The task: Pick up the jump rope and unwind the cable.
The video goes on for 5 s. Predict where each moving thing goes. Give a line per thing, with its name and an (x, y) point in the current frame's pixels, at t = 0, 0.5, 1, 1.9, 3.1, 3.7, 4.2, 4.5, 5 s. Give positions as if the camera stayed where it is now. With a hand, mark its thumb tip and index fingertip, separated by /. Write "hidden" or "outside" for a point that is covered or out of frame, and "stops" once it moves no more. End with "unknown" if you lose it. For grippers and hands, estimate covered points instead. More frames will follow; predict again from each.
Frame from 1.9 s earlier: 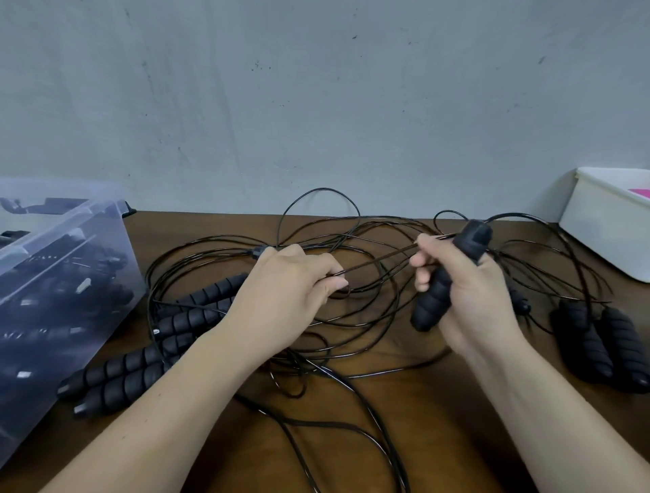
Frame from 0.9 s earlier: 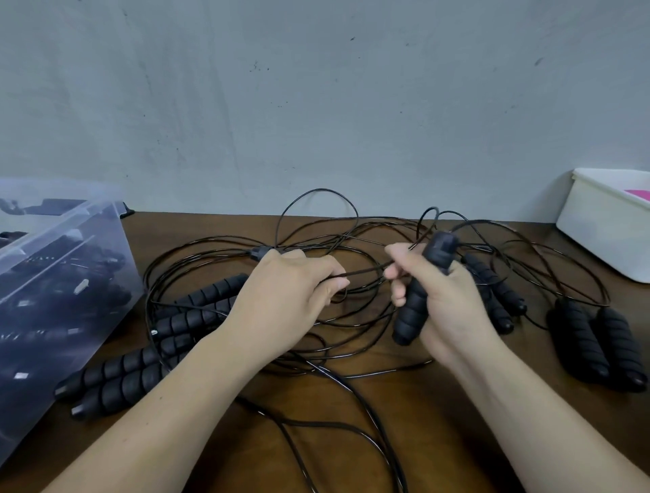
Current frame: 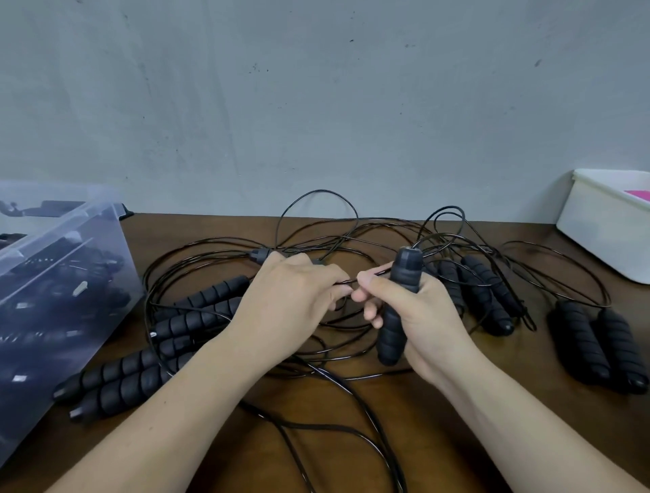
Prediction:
black jump rope with foam handles: (399, 305) (443, 280) (414, 295) (416, 293) (449, 278) (418, 295) (409, 298) (420, 292) (439, 282)
left hand: (348, 281)/(345, 288) (330, 268)/(329, 277) (348, 280)/(341, 289) (346, 283)/(341, 290) (347, 281)/(343, 289) (353, 283)/(348, 289) (349, 282)/(344, 290) (353, 285)/(347, 287) (357, 307)/(341, 281)
right hand: (366, 281)/(362, 282) (417, 245)/(421, 254) (380, 270)/(380, 273) (385, 265)/(383, 269) (422, 240)/(432, 255) (387, 264)/(386, 270) (377, 270)/(377, 273) (389, 264)/(388, 267) (412, 245)/(417, 252)

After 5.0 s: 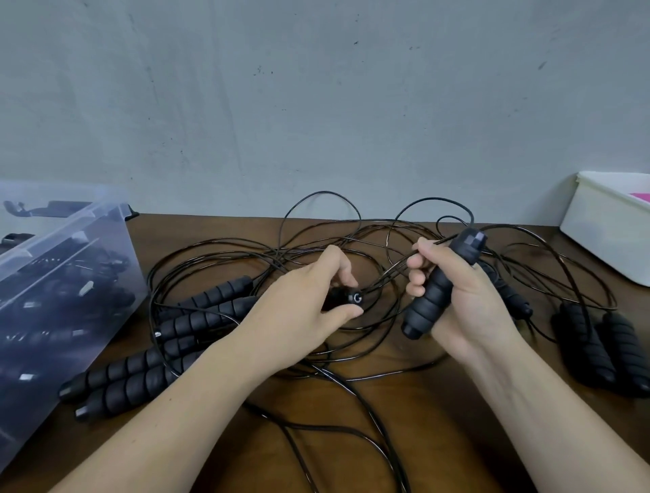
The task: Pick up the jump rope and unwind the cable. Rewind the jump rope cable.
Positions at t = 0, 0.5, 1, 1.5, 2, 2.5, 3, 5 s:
black jump rope with foam handles: (443, 284) (423, 299) (388, 305) (378, 300) (375, 300) (372, 302) (365, 285) (337, 137)
left hand: (361, 309)/(345, 282) (352, 293)/(350, 266) (333, 250)/(332, 241) (322, 239)/(323, 235) (342, 262)/(343, 262) stops
right hand: (416, 246)/(421, 254) (397, 257)/(391, 269) (386, 275)/(366, 273) (377, 269)/(359, 260) (373, 274)/(369, 264) (367, 279)/(366, 271) (336, 333)/(357, 247) (348, 197)/(336, 143)

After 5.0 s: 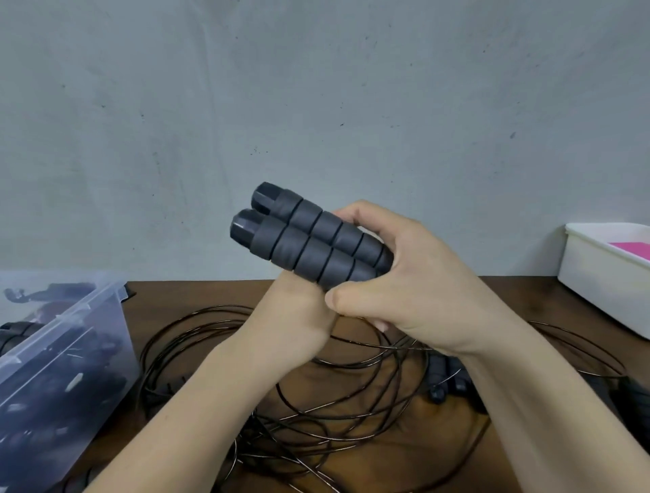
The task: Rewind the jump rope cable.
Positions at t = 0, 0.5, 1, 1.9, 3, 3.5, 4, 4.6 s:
black jump rope with foam handles: (320, 241) (361, 200) (374, 216) (354, 320) (385, 211) (337, 326) (359, 196) (350, 226)
right hand: (334, 296)/(320, 248) (356, 270)/(355, 172) (384, 270)/(362, 181) (388, 379)/(330, 292) (393, 251)/(403, 204) (364, 365)/(326, 299) (353, 260)/(382, 200) (353, 265)/(366, 215)

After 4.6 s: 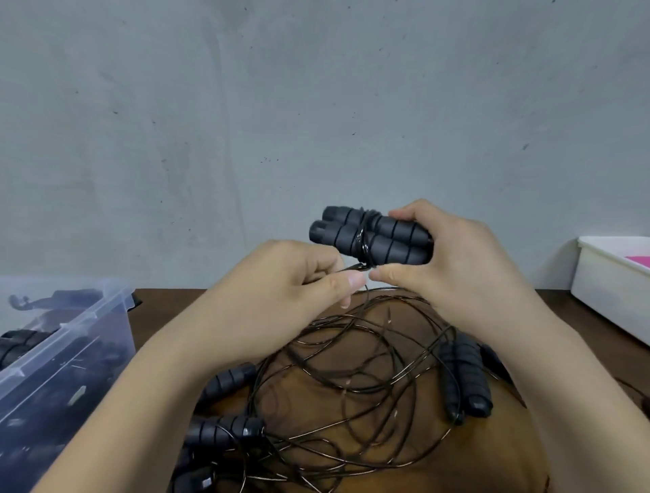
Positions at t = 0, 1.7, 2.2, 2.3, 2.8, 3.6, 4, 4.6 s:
black jump rope with foam handles: (371, 236) (366, 247) (368, 313) (370, 304) (377, 180) (394, 220) (358, 294) (353, 233)
left hand: (362, 274)/(341, 307) (358, 267)/(351, 286) (352, 242)/(331, 272) unknown
right hand: (372, 276)/(385, 225) (379, 246)/(387, 242) (412, 285)/(395, 293) (421, 273)/(395, 282) (430, 177)/(425, 205) (392, 224)/(419, 219) (359, 284)/(381, 275) (403, 201)/(395, 235)

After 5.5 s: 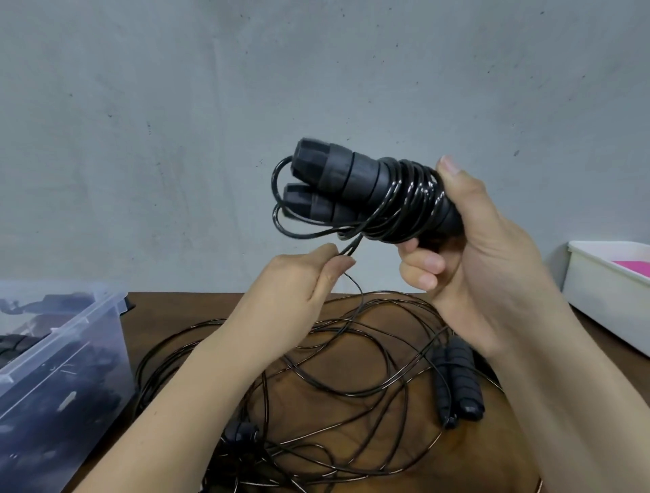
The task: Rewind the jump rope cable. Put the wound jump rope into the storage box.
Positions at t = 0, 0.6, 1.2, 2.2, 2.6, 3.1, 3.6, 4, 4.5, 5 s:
black jump rope with foam handles: (381, 198) (403, 199) (329, 292) (382, 221) (332, 207) (295, 228) (170, 255) outside outside outside
left hand: (344, 255)/(334, 287) (408, 307)/(370, 332) (341, 254)/(309, 268) (390, 278)/(369, 307) (330, 253)/(330, 264) (325, 226)/(333, 243) (195, 256)/(186, 254) outside outside outside
right hand: (440, 166)/(395, 195) (439, 172)/(445, 196) (351, 248)/(371, 276) (430, 192)/(418, 213) (354, 231)/(380, 217) (323, 280)/(329, 264) (219, 381)/(208, 314) (68, 405)/(56, 335) outside outside

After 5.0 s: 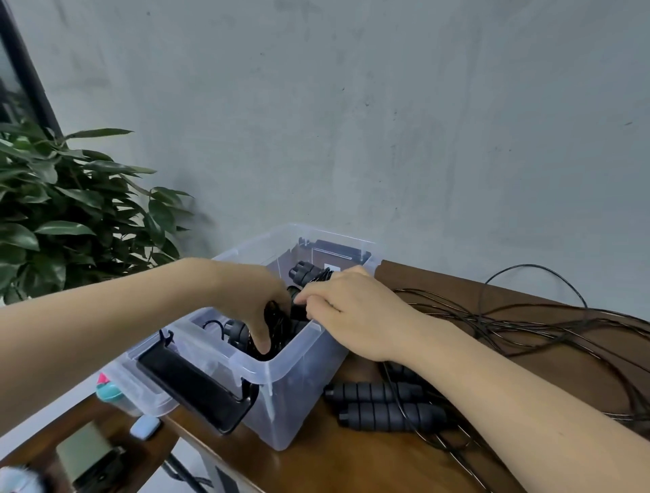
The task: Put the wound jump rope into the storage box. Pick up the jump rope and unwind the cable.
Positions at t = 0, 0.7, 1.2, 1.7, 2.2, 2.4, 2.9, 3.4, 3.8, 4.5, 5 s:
black jump rope with foam handles: (404, 370) (404, 370) (404, 370) (404, 370) (441, 379) (438, 372) (508, 350) (578, 430) (643, 422) outside outside
left hand: (268, 336)/(280, 306) (272, 341)/(293, 309) (343, 261)/(347, 254) (493, 357)/(495, 339) (512, 417)/(493, 380) (509, 410)/(500, 386) (603, 303)/(575, 308) (624, 364)/(631, 360) (610, 357)/(582, 381) (641, 414)/(630, 430) (632, 404)/(599, 422)
right hand: (318, 288)/(304, 303) (317, 291)/(318, 313) (413, 299)/(396, 299) (577, 378)/(551, 376) (553, 439)/(540, 401) (542, 438)/(526, 413) outside (607, 462)/(598, 464) outside outside/(645, 416) outside

